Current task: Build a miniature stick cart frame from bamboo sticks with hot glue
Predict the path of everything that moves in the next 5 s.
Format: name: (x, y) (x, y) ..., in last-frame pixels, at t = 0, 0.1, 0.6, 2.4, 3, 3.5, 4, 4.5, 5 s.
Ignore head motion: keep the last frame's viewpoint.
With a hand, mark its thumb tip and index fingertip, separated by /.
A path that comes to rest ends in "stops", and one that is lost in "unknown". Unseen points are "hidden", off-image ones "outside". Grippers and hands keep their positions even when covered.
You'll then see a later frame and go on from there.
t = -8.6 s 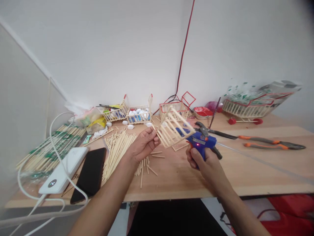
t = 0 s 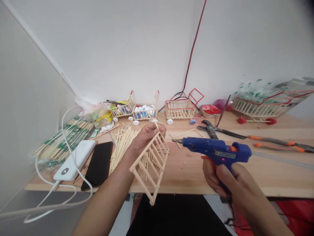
ladder-like bamboo stick panel: (154, 165) (157, 166) (172, 145) (179, 129) (175, 132) stops
blue hot glue gun: (218, 151) (222, 149) (199, 149) (271, 139) stops
right hand: (215, 163)/(215, 183) (218, 162)/(211, 179) (201, 160)/(197, 148) (259, 123)/(253, 126) (188, 129)/(187, 134) (190, 130)/(188, 132) (188, 130)/(186, 133) stops

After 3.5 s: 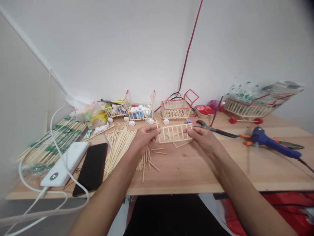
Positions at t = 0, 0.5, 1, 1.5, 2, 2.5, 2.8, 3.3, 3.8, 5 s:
left hand: (163, 130)/(161, 130) (165, 132)/(160, 135) (164, 132)/(160, 134) (163, 132)/(159, 134) (162, 132)/(158, 134) (163, 133)/(158, 135) (162, 133)/(158, 135) (162, 133)/(157, 135) (162, 133)/(157, 135) (165, 133)/(161, 136)

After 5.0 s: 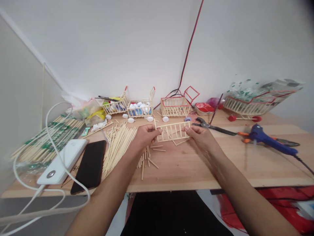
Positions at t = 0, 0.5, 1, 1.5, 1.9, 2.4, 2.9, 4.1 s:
left hand: (165, 131)/(161, 133) (160, 126)/(159, 131) (160, 127)/(159, 132) (160, 127)/(159, 132) (161, 127)/(160, 133) (161, 127)/(159, 133) (162, 126)/(159, 132) (163, 125)/(161, 129)

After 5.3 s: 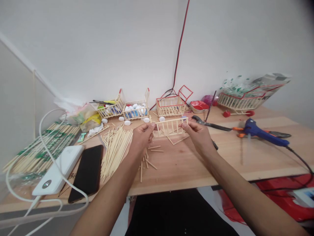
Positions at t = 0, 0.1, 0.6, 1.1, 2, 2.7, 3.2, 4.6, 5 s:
ladder-like bamboo stick panel: (170, 128) (170, 128) (169, 129) (169, 129) (178, 121) (172, 124) (170, 127) (165, 123) (167, 121)
left hand: (158, 122)/(157, 129) (158, 122)/(157, 130) (159, 124)/(158, 131) (159, 124)/(158, 131) (132, 113)/(131, 121) (160, 127)/(160, 127) (164, 130)/(162, 131) (165, 126)/(162, 128) (167, 127)/(163, 127)
right hand: (182, 124)/(179, 126) (182, 124)/(179, 126) (182, 125)/(179, 126) (182, 124)/(178, 126) (191, 119)/(186, 121) (186, 121)/(181, 123) (184, 122)/(179, 124) (177, 127)/(174, 126) (178, 126)/(174, 125)

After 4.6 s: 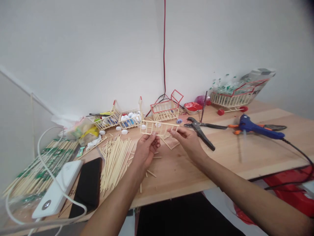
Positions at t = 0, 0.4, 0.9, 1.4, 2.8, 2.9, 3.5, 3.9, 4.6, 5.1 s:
ladder-like bamboo stick panel: (159, 129) (160, 127) (166, 120) (163, 124) (155, 129) (155, 128) (148, 128) (148, 129) (150, 135) (152, 135)
left hand: (158, 133)/(157, 135) (160, 134)/(158, 133) (157, 134)/(157, 134) (132, 123)/(133, 138) (142, 131)/(143, 134) (142, 131)/(143, 133) (138, 130)/(139, 132) (138, 132)/(140, 134) (139, 137)/(139, 145) (143, 144)/(140, 147)
right hand: (171, 132)/(169, 131) (172, 131)/(169, 130) (176, 127)/(174, 128) (174, 128)/(172, 131) (172, 132)/(170, 129) (172, 132)/(170, 129) (171, 134)/(168, 129) (172, 135)/(168, 130) (170, 140)/(168, 143) (170, 141)/(178, 148)

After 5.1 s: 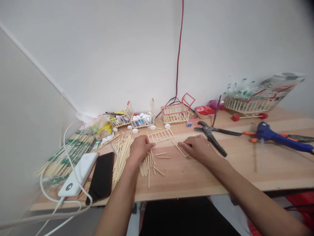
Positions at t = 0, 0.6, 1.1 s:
left hand: (153, 144)/(149, 146) (150, 142)/(149, 144) (153, 144)/(149, 138)
right hand: (180, 142)/(187, 151) (179, 142)/(188, 152) (181, 135)/(177, 131)

